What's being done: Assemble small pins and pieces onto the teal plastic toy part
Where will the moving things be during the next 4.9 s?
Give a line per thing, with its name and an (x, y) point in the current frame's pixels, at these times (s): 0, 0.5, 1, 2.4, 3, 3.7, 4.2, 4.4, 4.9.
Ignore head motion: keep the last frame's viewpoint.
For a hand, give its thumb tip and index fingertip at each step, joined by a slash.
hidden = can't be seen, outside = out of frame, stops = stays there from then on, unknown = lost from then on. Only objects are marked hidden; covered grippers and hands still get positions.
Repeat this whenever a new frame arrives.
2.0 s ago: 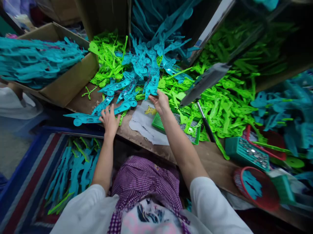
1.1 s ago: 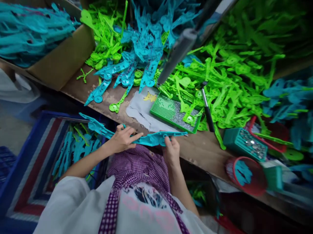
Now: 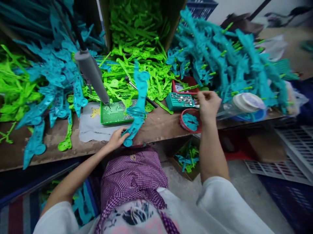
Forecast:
teal bow-shaped plastic toy shell with wires: (137, 112) (134, 98) (127, 102) stops
left hand: (129, 133)/(129, 130) (131, 126)/(129, 124) (129, 124)/(126, 122) stops
right hand: (194, 90)/(193, 92) (179, 101)/(177, 100) (178, 100)/(177, 101) (130, 121)/(126, 117) (131, 124)/(127, 116) (156, 103)/(154, 104) (169, 95)/(172, 96) (169, 93)/(174, 96) (128, 120)/(128, 119)

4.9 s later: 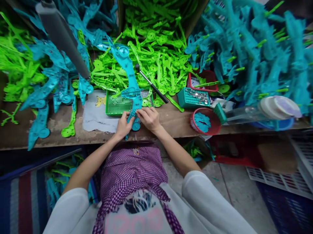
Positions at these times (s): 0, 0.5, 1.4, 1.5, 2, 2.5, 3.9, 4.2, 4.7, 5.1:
teal bow-shaped plastic toy shell with wires: (133, 93) (132, 94) (167, 138) (168, 147) (120, 127) (116, 131) (119, 126) stops
left hand: (134, 117)/(131, 116) (134, 117)/(131, 116) (140, 178)/(146, 153) (132, 173)/(137, 143) (102, 125)/(103, 129) (100, 119)/(100, 121) (124, 123)/(125, 120) (127, 129)/(124, 128) (129, 133)/(126, 131) (119, 129)/(121, 126)
right hand: (135, 113)/(134, 113) (135, 114)/(134, 113) (167, 153)/(166, 147) (170, 160)/(165, 150) (154, 119)/(151, 112) (188, 73)/(179, 84) (129, 120)/(129, 116) (125, 123)/(128, 128) (129, 129)/(129, 132) (146, 128)/(147, 125)

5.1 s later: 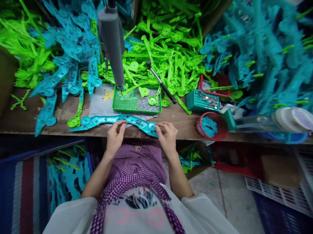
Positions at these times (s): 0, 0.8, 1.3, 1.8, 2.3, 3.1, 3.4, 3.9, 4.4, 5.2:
teal bow-shaped plastic toy shell with wires: (123, 120) (120, 122) (120, 123) (124, 124) (124, 125) (124, 125) (124, 125) (124, 125) (124, 126) (129, 128)
left hand: (126, 124)/(127, 121) (134, 130)/(133, 130) (128, 139)/(129, 134) (129, 133)/(131, 129) (164, 113)/(159, 110) (133, 156)/(130, 144) (124, 147)/(125, 142) (123, 141)/(122, 139) (115, 133)/(115, 130) (124, 129)/(125, 122)
right hand: (153, 126)/(153, 123) (150, 156)/(150, 151) (154, 142)/(152, 146) (199, 115)/(197, 117) (179, 127)/(188, 135) (140, 133)/(138, 138) (132, 144)/(130, 144) (126, 149)/(125, 142) (138, 126)/(135, 127) (143, 128)/(143, 131)

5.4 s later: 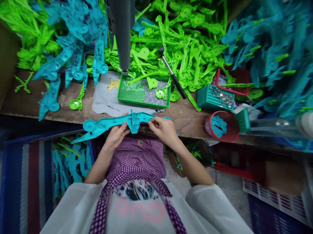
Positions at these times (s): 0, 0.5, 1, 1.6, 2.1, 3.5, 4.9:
teal bow-shaped plastic toy shell with wires: (134, 121) (134, 120) (135, 121) (133, 120) (134, 120) (138, 111) (136, 117)
left hand: (128, 121)/(128, 113) (128, 120)/(128, 112) (128, 120)/(130, 120) (128, 122)/(130, 115) (128, 122)/(129, 116) (136, 114)/(134, 115) (121, 119)/(121, 119)
right hand: (149, 122)/(149, 125) (143, 123)/(145, 126) (142, 122)/(145, 126) (140, 122)/(142, 125) (139, 122)/(141, 124) (143, 112)/(144, 115) (141, 119)/(141, 120)

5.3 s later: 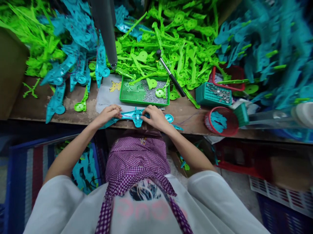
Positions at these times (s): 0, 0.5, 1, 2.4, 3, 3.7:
teal bow-shaped plastic toy shell with wires: (138, 117) (140, 115) (145, 115) (142, 114) (141, 115) (139, 116)
left hand: (118, 112)/(117, 115) (73, 110)/(70, 111) (82, 106)/(81, 112) (96, 122)/(92, 123) (105, 106)/(106, 108) (73, 101)/(77, 105)
right hand: (142, 116)/(143, 114) (159, 121)/(162, 112) (167, 119)/(167, 111) (111, 116)/(112, 116) (119, 114)/(119, 114) (105, 118)/(107, 114)

